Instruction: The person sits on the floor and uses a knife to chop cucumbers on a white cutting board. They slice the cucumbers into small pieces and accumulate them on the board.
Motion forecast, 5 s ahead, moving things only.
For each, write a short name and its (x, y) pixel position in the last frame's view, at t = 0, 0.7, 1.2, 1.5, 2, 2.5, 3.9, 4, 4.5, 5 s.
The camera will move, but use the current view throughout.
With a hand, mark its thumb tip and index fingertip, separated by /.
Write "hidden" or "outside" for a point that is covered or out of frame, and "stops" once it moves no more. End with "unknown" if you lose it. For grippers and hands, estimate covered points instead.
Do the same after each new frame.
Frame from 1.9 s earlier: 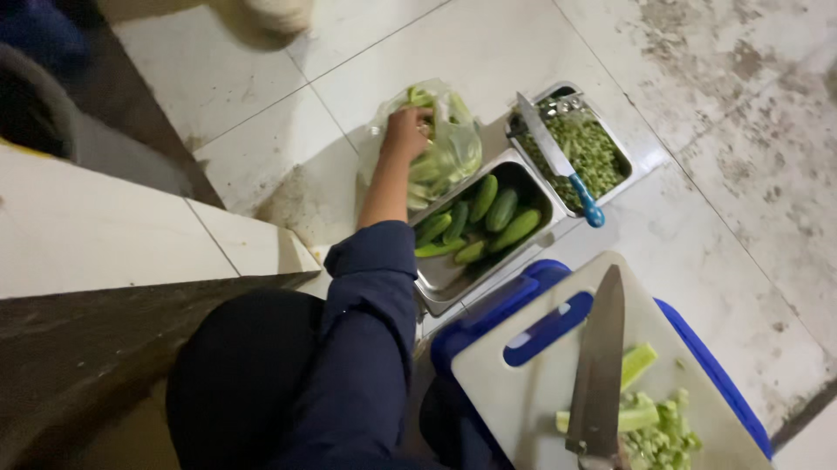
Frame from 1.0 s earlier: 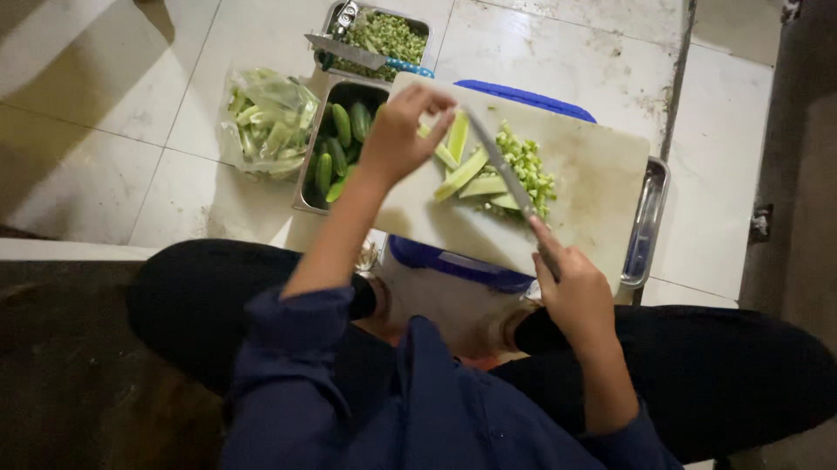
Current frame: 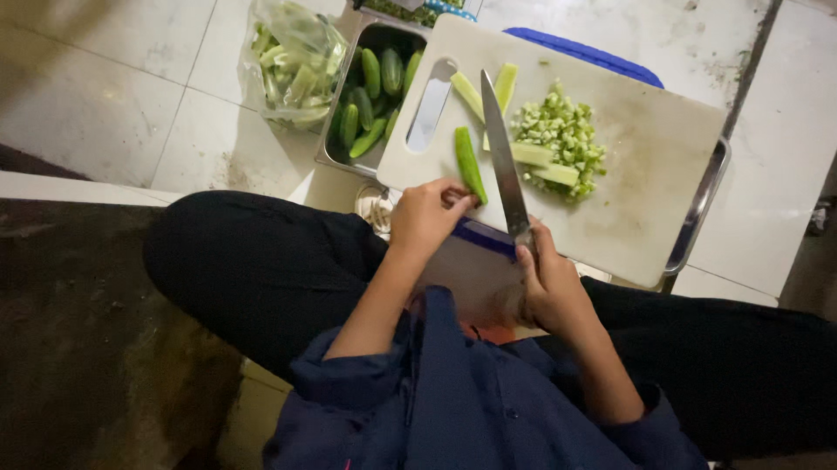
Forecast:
large steel chef's knife: (505, 167) (491, 188) (488, 181) (487, 175) (479, 161) (478, 165) (484, 165) (485, 172) (481, 177) (475, 161)
long green-skinned cucumber strip: (469, 164) (468, 166) (466, 165) (465, 164) (465, 169) (465, 173) (464, 178) stops
left hand: (468, 201)/(461, 193) (469, 200)/(461, 132) (470, 200)/(458, 137) (470, 202)/(461, 145) (466, 199)/(460, 155) (466, 206)/(461, 150) (465, 206)/(460, 161) stops
right hand: (520, 247)/(522, 227) (502, 262)/(507, 247) (501, 256)/(508, 248) (500, 252)/(512, 238) (490, 241)/(508, 217) (487, 240)/(505, 218) (491, 249)/(506, 238) (494, 257)/(503, 249) (492, 263)/(502, 242) (484, 244)/(505, 226)

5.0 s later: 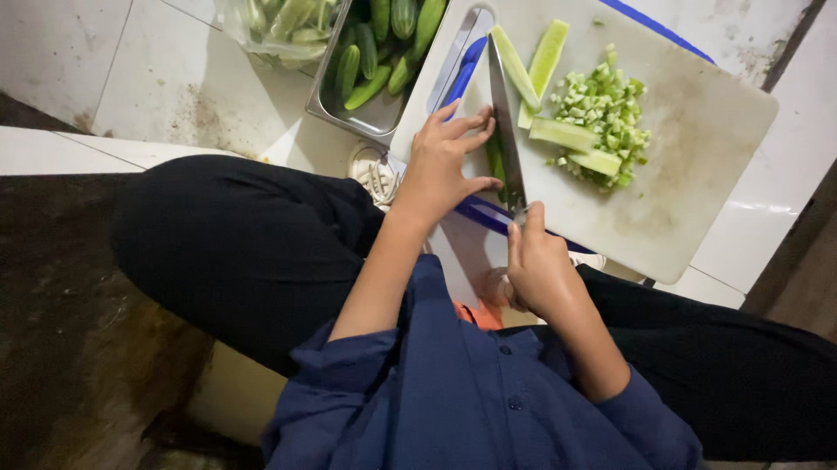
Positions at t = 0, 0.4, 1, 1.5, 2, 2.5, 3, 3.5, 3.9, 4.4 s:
large steel chef's knife: (507, 134) (499, 113) (513, 139) (509, 149) (506, 140) (510, 138) (504, 140) (493, 119) (491, 139) (501, 131)
left hand: (498, 188)/(496, 131) (493, 188)/(495, 133) (499, 188)/(495, 136) (502, 188)/(490, 137) (483, 175)/(481, 152) (482, 169)/(484, 146) (483, 173)/(484, 155) (489, 174)/(490, 161) (477, 171)/(477, 158) (486, 172)/(483, 158)
right hand: (508, 230)/(530, 211) (505, 204)/(520, 187) (519, 240)/(537, 221) (516, 251)/(533, 229) (515, 243)/(532, 226) (518, 239)/(531, 235) (517, 244)/(521, 252) (505, 211)/(518, 201) (508, 217)/(529, 188) (520, 204)/(529, 173)

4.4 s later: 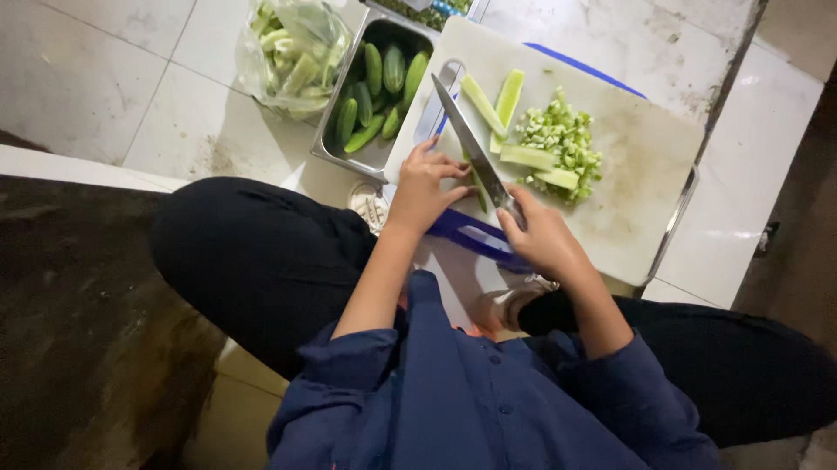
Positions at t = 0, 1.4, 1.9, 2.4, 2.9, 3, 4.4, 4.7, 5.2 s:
large steel chef's knife: (476, 154) (560, 146) (522, 183) (505, 189) (493, 161) (498, 164) (480, 166) (463, 145) (467, 161)
long green-skinned cucumber strip: (476, 180) (478, 172) (468, 177) (476, 174) (476, 175) (474, 179) (461, 178) stops
left hand: (468, 192)/(464, 180) (475, 183)/(482, 185) (471, 185)/(471, 173) (481, 183)/(481, 176) (480, 182)/(480, 173) (481, 190)/(478, 171) (459, 187)/(462, 175) (460, 184)/(458, 175) (453, 190)/(454, 178)
right hand: (497, 212)/(503, 189) (569, 224)/(556, 214) (534, 257)/(545, 238) (518, 263)/(525, 246) (505, 235)/(513, 221) (512, 240)/(520, 229) (492, 240)/(504, 231) (480, 212)/(490, 204) (481, 233)/(494, 221)

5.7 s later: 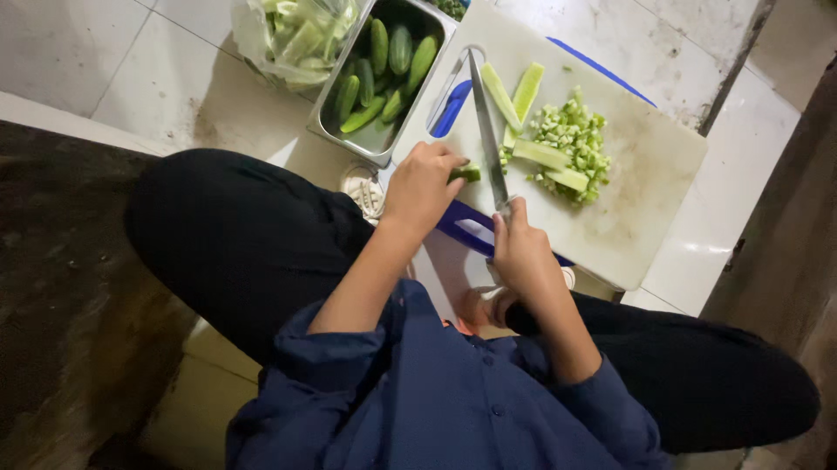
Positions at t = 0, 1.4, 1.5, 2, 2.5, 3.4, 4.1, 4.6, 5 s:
large steel chef's knife: (489, 141) (477, 138) (482, 139) (462, 132) (471, 148) (487, 141) (465, 136) (472, 146) (457, 136)
right hand: (495, 218)/(508, 213) (485, 207)/(498, 206) (488, 217)/(500, 217) (477, 213)/(484, 197) (487, 225)/(499, 212) (495, 224)/(507, 220) (481, 210)/(494, 192) (479, 224)/(493, 215) (470, 209)/(486, 200)

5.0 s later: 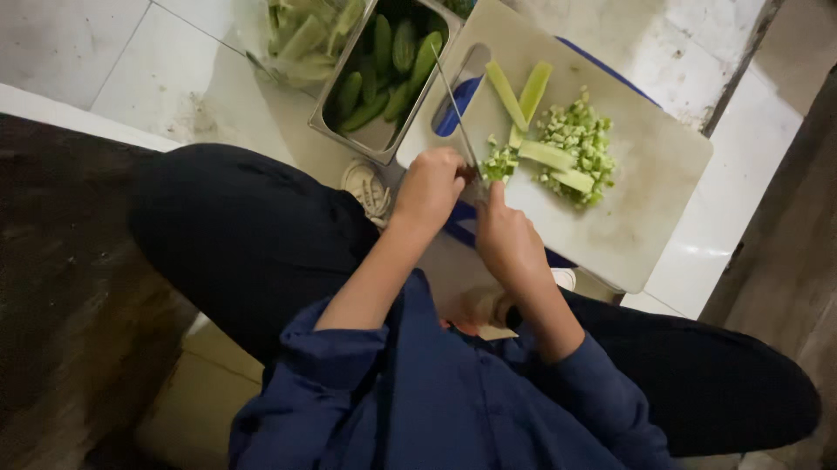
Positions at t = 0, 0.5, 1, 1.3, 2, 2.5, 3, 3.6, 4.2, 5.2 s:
large steel chef's knife: (464, 134) (456, 128) (473, 135) (466, 141) (492, 160) (561, 204) (621, 256) (672, 282) (672, 276) (515, 197)
long green-skinned cucumber strip: (468, 172) (468, 171) (467, 173) (461, 172) (487, 170) hidden hidden hidden hidden hidden
short cucumber strip: (547, 155) (547, 155) (547, 155) (547, 155) (547, 155) (547, 155) (547, 155) (547, 155) (545, 152) (462, 146)
left hand: (460, 179)/(460, 173) (459, 183)/(461, 175) (453, 179)/(459, 167) (453, 180)/(456, 160) (478, 182)/(481, 167) (524, 173)/(527, 166) (597, 247)/(622, 221) (579, 186)/(613, 138) (553, 168)/(574, 147) (465, 143)/(457, 124)
right hand: (477, 209)/(493, 200) (480, 204)/(488, 181) (482, 215)/(494, 205) (473, 218)/(487, 202) (508, 229)/(521, 221) (591, 273)/(610, 251) (652, 327)/(665, 293) (701, 361)/(724, 332) (701, 355)/(722, 327) (535, 274)/(540, 256)

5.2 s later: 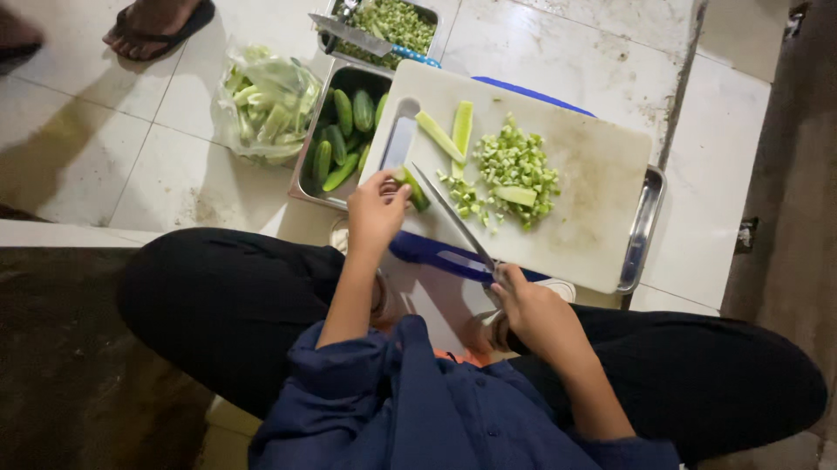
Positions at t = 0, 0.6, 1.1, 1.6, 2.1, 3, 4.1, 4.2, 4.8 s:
large steel chef's knife: (462, 227) (458, 213) (450, 215) (435, 189) (447, 182) (423, 179) (435, 190) (434, 190) (419, 181)
short cucumber strip: (413, 191) (431, 202) (434, 204) (434, 207) (435, 205) (436, 209) (431, 207) (429, 207) (435, 206)
left hand: (410, 189)/(400, 174) (426, 203)/(413, 181) (423, 203)/(414, 186) (421, 194)/(422, 192) (428, 217)/(422, 190) (427, 218)/(422, 197) (432, 216)/(415, 203) (429, 205)/(411, 201) (427, 220)/(414, 197)
right hand: (494, 294)/(499, 276) (485, 281)/(493, 271) (476, 280)/(485, 269) (456, 252)/(469, 235) (469, 253)/(483, 240) (444, 242)/(458, 228) (457, 263)/(474, 249) (457, 259)/(472, 246) (445, 247)/(454, 234)

